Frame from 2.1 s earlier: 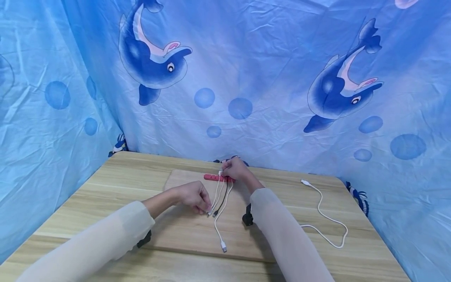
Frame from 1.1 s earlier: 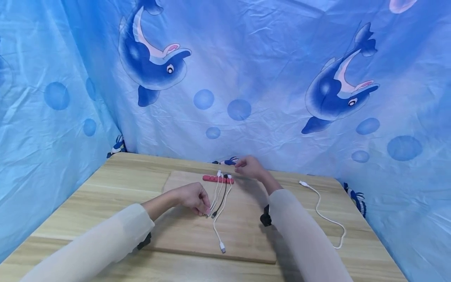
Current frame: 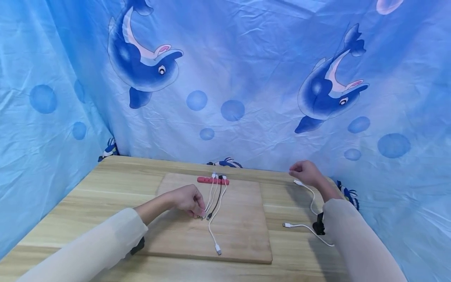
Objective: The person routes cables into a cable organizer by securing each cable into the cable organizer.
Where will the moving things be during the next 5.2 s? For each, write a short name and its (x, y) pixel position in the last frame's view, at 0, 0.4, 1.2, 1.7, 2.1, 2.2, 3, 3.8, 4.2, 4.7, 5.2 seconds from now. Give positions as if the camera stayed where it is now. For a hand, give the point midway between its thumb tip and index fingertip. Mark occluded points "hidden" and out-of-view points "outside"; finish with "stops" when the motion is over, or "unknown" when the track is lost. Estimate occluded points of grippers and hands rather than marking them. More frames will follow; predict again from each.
long white USB cable: (317, 215) (317, 215) (314, 215) (313, 216) (315, 213) (315, 212) (312, 213) (277, 230) (267, 226) (263, 212) (258, 206)
left hand: (199, 216) (198, 216) (198, 217) (198, 216) (200, 214) (201, 214) (202, 204) (223, 200) (241, 202) (257, 199) (245, 193)
right hand: (288, 173) (297, 181) (297, 189) (297, 189) (294, 184) (294, 183) (285, 171) (268, 160) (260, 156) (253, 150) (255, 147)

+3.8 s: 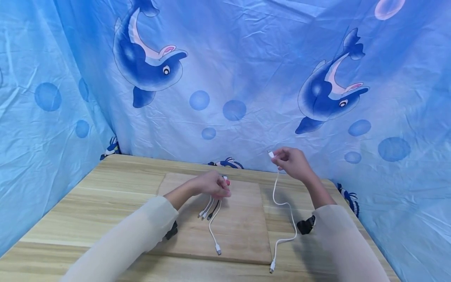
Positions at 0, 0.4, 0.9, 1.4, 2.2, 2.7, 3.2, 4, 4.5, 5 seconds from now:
long white USB cable: (290, 208) (282, 204) (273, 197) (263, 197) (236, 191) (226, 196) (220, 208) (217, 214) stops
left hand: (225, 197) (243, 199) (259, 196) (247, 191) (215, 182) (201, 190) (198, 202) (195, 207) stops
right hand: (269, 159) (262, 154) (255, 148) (257, 146) (244, 151) (229, 157) (214, 159) (209, 166) stops

